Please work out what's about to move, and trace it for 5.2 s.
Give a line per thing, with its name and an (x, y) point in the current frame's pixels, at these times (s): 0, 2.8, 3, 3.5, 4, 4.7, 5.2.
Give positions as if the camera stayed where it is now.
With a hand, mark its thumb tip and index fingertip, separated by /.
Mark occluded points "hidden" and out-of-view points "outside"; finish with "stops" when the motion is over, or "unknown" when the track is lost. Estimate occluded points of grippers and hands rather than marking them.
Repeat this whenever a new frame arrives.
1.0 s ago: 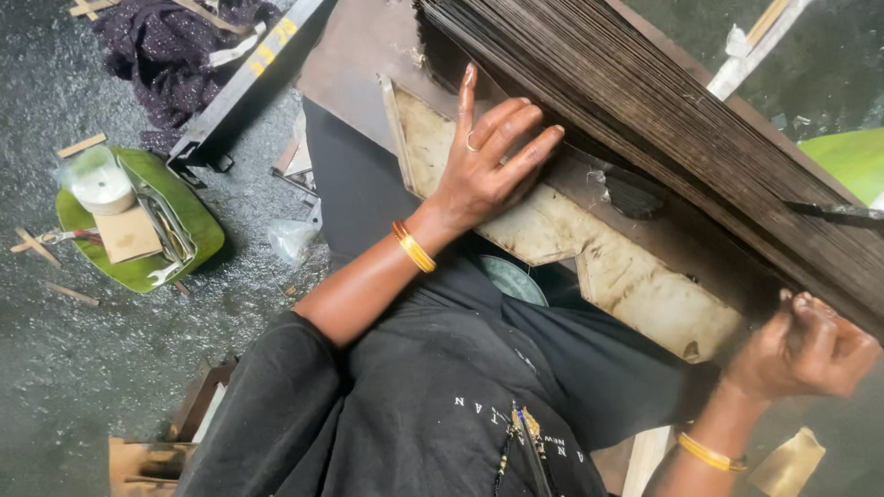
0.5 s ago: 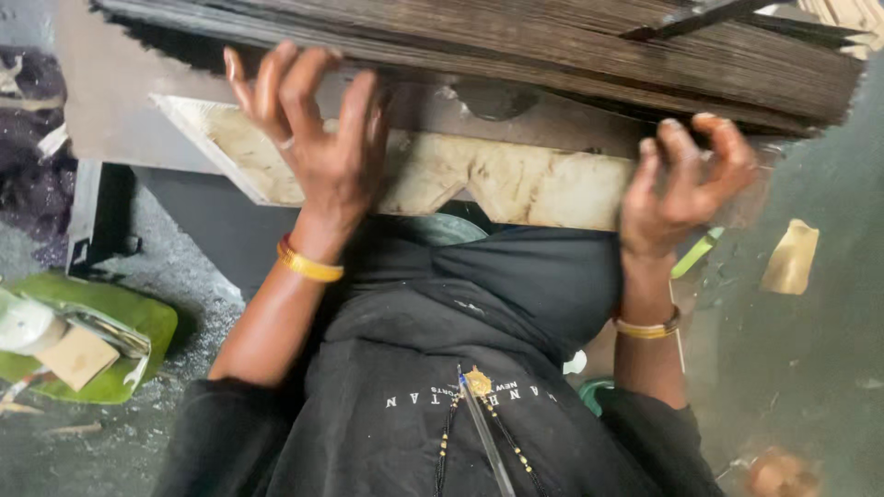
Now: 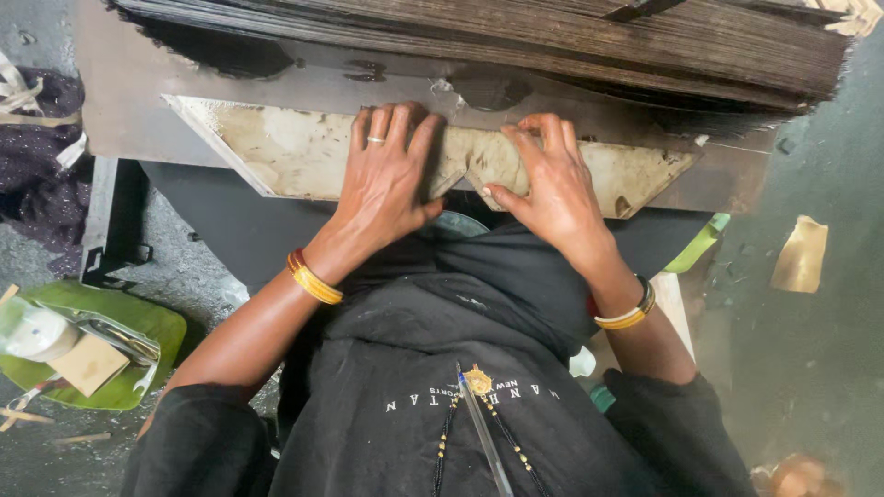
thin notched metal strip: (463, 152) (447, 87) (484, 117) (482, 111) (495, 113) (490, 88) (496, 91)
left hand: (439, 206)/(435, 114) (122, 25)/outside (174, 64)/(122, 35) (206, 42)/(174, 37) (212, 32)/(189, 43) (202, 40)/(187, 51) (208, 38)/(135, 34)
right hand: (493, 192)/(509, 126) (532, 128)/(547, 127) (521, 141)/(538, 134) (524, 161)/(547, 155) (546, 153)/(563, 149) (571, 117)/(578, 116) (566, 105)/(583, 93)

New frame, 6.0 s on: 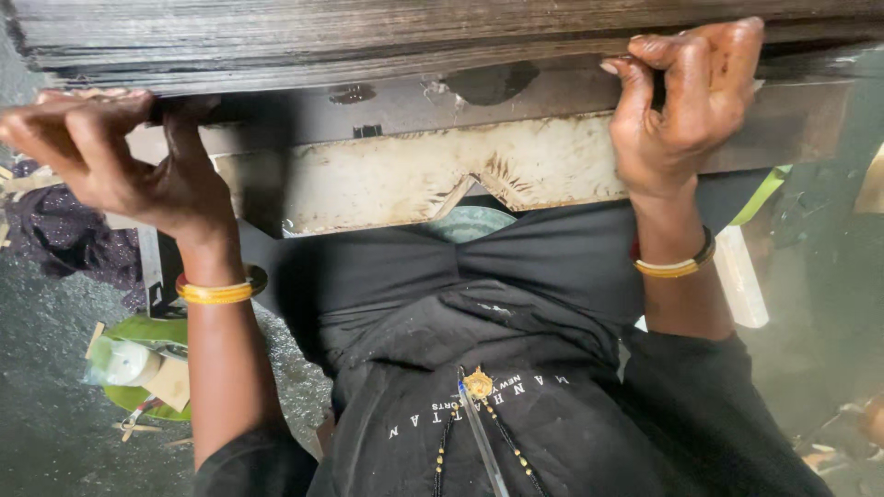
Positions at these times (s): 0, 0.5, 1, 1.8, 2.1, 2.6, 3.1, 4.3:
thin notched metal strip: (463, 76) (491, 62) (503, 59) (530, 56) (513, 49) (494, 62) (460, 67) (468, 98)
knife with patterned handle: hidden hidden hidden (687, 83) (654, 113) (844, 143) hidden hidden
left hand: (174, 89)/(143, 118) (406, 98)/(418, 59) (434, 53)/(435, 47) (459, 43)/(450, 47) (452, 46)/(459, 57) (447, 72)/(457, 71) (229, 80)/(218, 86) (246, 115)/(249, 130)
right hand: (619, 60)/(643, 57) (616, 60)/(642, 51) outside (670, 69)/(685, 78) (658, 117)/(667, 133) outside (690, 14)/outside (678, 92)/(675, 88)

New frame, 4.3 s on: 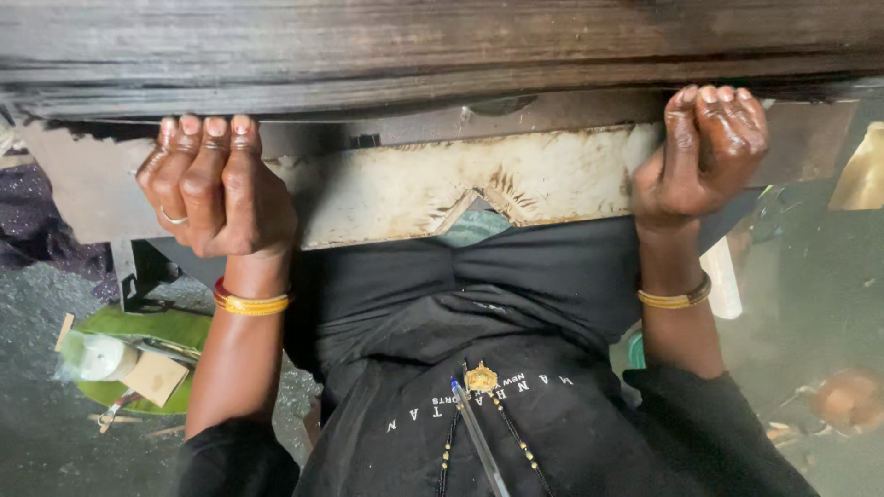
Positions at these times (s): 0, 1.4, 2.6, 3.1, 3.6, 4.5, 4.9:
thin notched metal strip: (474, 166) (459, 149) (527, 181) (540, 111) (546, 94) (476, 82) (448, 78)
left hand: (241, 117)/(244, 133) (437, 209)/(408, 122) (464, 184)/(468, 178) (536, 100)/(545, 100) (538, 92)/(546, 99) (456, 107)/(466, 86) (292, 107)/(295, 99)
right hand: (679, 97)/(677, 94) (478, 198)/(494, 122) (767, 177)/(763, 183) (860, 136)/(858, 137) (876, 127)/(871, 130) (868, 70)/(871, 83) (831, 75)/(818, 83)

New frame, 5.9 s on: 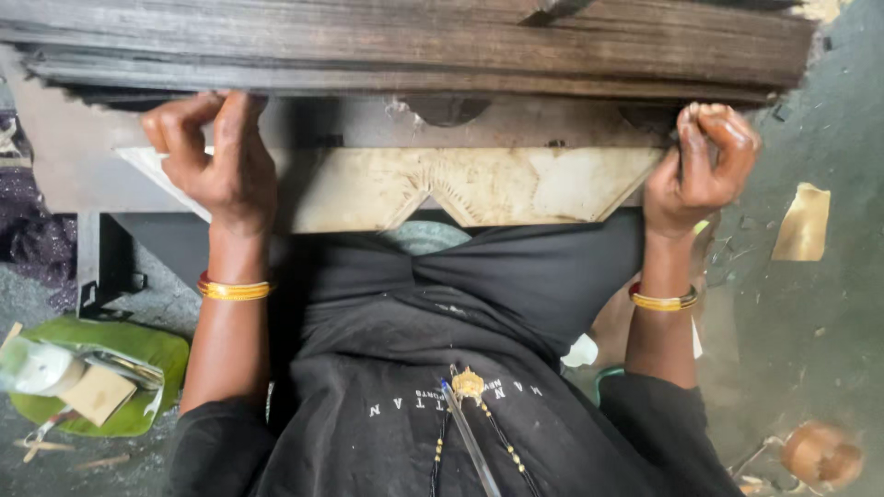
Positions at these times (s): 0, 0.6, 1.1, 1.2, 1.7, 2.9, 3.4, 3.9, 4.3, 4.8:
thin notched metal strip: (431, 171) (451, 160) (453, 158) (455, 159) (455, 155) (455, 110) (463, 76) (463, 141) (464, 113) (466, 151)
left hand: (250, 92)/(253, 83) (424, 217)/(408, 132) (424, 215)/(407, 129) (424, 216)/(409, 130) (423, 216)/(400, 127) (89, 99)/(84, 106) (72, 38)/(41, 43) (91, 88)/(84, 98) (96, 81)/(88, 85) (104, 117)/(96, 126)
right hand: (691, 125)/(690, 109) (482, 209)/(494, 138) (477, 205)/(495, 135) (481, 208)/(499, 138) (472, 206)/(490, 143) (572, 131)/(573, 144) (561, 110)/(566, 111) (539, 136)/(532, 144) (579, 111)/(586, 125) (595, 140)/(605, 177)

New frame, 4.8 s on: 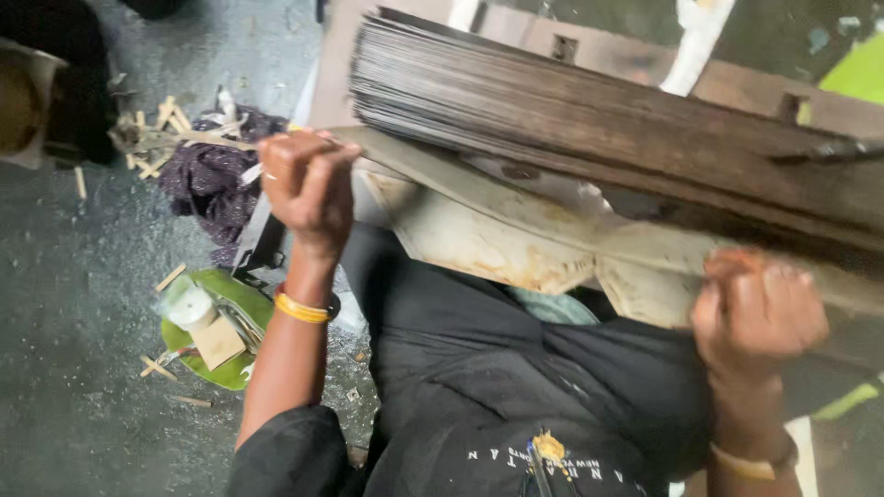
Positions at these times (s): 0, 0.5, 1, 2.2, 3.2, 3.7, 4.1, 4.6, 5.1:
thin notched metal strip: (601, 237) (594, 239) (606, 240) (618, 235) (594, 224) (593, 205) (600, 201) (597, 178) (598, 176)
left hand: (352, 143)/(349, 150) (356, 151)/(356, 153) (343, 147)/(346, 151) (450, 203)/(410, 165) (370, 127)/(348, 118) (357, 126)/(349, 126) (358, 108)/(351, 126) (362, 112)/(355, 125) (366, 111)/(347, 118)
right hand: (736, 267)/(738, 303) (730, 320)/(733, 281) (745, 290)/(746, 290) (739, 373)/(759, 369) (674, 281)/(678, 276) (673, 272)/(677, 273) (683, 276)/(688, 270) (688, 261)/(687, 257) (717, 253)/(717, 251)

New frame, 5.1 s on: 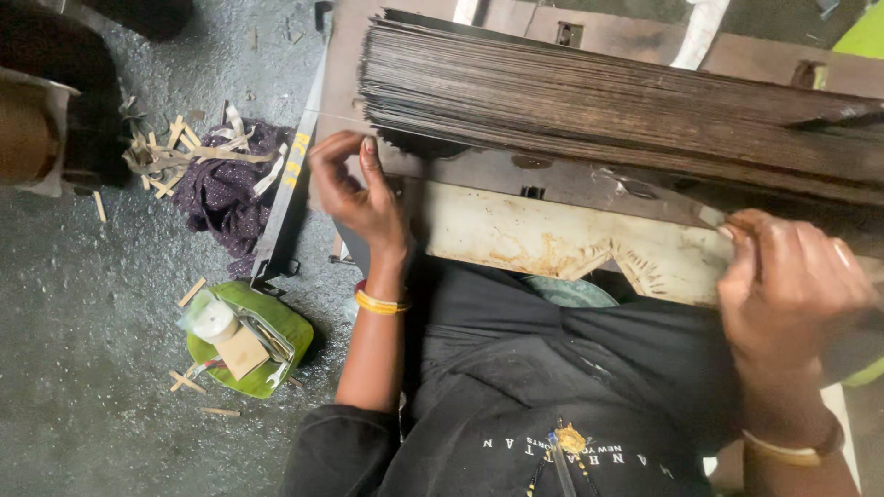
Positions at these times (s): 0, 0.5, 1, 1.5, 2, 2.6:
thin notched metal strip: (615, 175) (627, 197) (640, 205) (683, 197) (694, 186) (693, 190)
knife with patterned handle: (843, 120) (843, 120) (843, 120) (824, 205) (808, 280) (800, 283)
left hand: (370, 135)/(352, 145) (391, 153)/(369, 160) (570, 200)/(598, 178) (619, 179)/(644, 160) (625, 166)/(637, 161) (623, 164)/(634, 168)
right hand: (750, 240)/(750, 238) (744, 221)/(760, 225) (730, 215)/(762, 228) (811, 165)/(828, 158) (803, 283)/(813, 284) (788, 272)/(787, 280)

